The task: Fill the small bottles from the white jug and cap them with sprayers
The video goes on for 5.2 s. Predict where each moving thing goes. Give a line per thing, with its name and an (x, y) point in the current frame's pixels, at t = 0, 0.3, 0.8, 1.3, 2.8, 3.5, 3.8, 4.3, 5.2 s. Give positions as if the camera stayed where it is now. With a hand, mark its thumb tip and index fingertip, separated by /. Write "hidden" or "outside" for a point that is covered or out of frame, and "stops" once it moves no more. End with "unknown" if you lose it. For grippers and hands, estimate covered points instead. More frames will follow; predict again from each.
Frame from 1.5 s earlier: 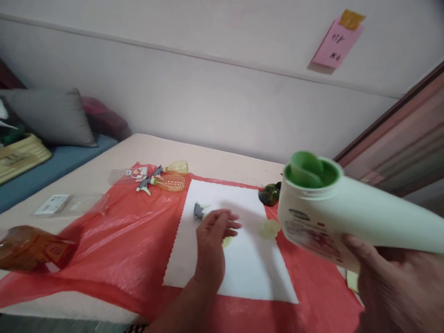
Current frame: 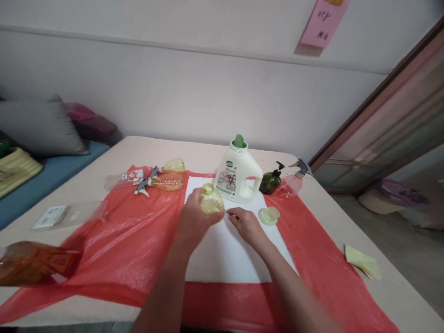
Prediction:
clear yellow ribbed bottle: (211, 201) (189, 192) (240, 216) (247, 222) (245, 224) (247, 222) (250, 224) (274, 266) (260, 249)
grey trigger sprayer head: hidden hidden (399, 195) (371, 192) (270, 201) (271, 197) (275, 193) (301, 212) (274, 198)
left hand: (220, 212)/(208, 195) (202, 200)/(184, 183) (241, 232)/(234, 204) (241, 235)/(241, 208) (246, 238)/(243, 207) (255, 235)/(242, 199) (259, 234)/(245, 198) (283, 269)/(274, 218) (276, 251)/(257, 221)
right hand: (230, 217)/(225, 213) (205, 213)/(204, 212) (359, 206)/(354, 201) (321, 213)/(326, 203) (253, 210)/(256, 202) (253, 207)/(251, 200) (257, 213)/(250, 195) (289, 217)/(267, 191) (273, 216)/(260, 189)

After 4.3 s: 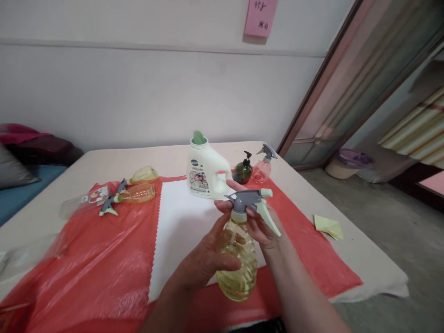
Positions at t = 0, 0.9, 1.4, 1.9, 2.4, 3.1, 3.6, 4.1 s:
clear yellow ribbed bottle: (237, 261) (224, 246) (221, 242) (268, 190) (250, 184) stops
grey trigger sprayer head: (248, 202) (225, 193) (224, 192) (291, 167) (258, 163) stops
clear yellow ribbed bottle: (138, 193) (138, 193) (138, 193) (138, 193) (138, 193) (138, 193) (134, 196) (176, 202)
grey trigger sprayer head: (108, 205) (108, 205) (108, 205) (108, 205) (108, 205) (108, 205) (105, 207) (150, 183)
left hand: (243, 262)/(237, 210) (239, 244)/(225, 216) (236, 240)/(217, 210) (215, 214)/(204, 206) (216, 220)/(211, 212) (218, 226)/(219, 219) (163, 213)/(167, 204) (171, 213)/(178, 208)
right hand: (244, 208)/(228, 185) (231, 210)/(223, 184) (224, 217)/(216, 198) (275, 176)/(277, 169) (253, 170)/(255, 165) (228, 210)/(226, 198) (143, 205)/(137, 188) (184, 214)/(187, 199)

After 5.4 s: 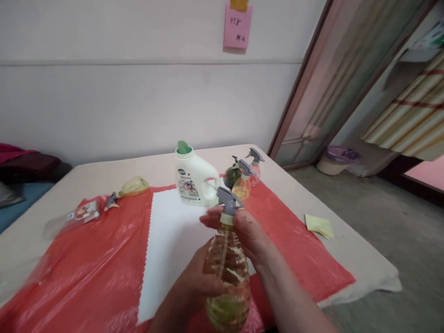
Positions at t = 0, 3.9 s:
white detergent jug with green spout: (194, 177) (281, 202)
clear yellow ribbed bottle: (227, 276) (195, 231)
grey trigger sprayer head: (228, 201) (150, 220)
left hand: (234, 282)/(236, 245) (231, 248)/(218, 220)
right hand: (233, 213)/(211, 211) (248, 222)/(256, 181)

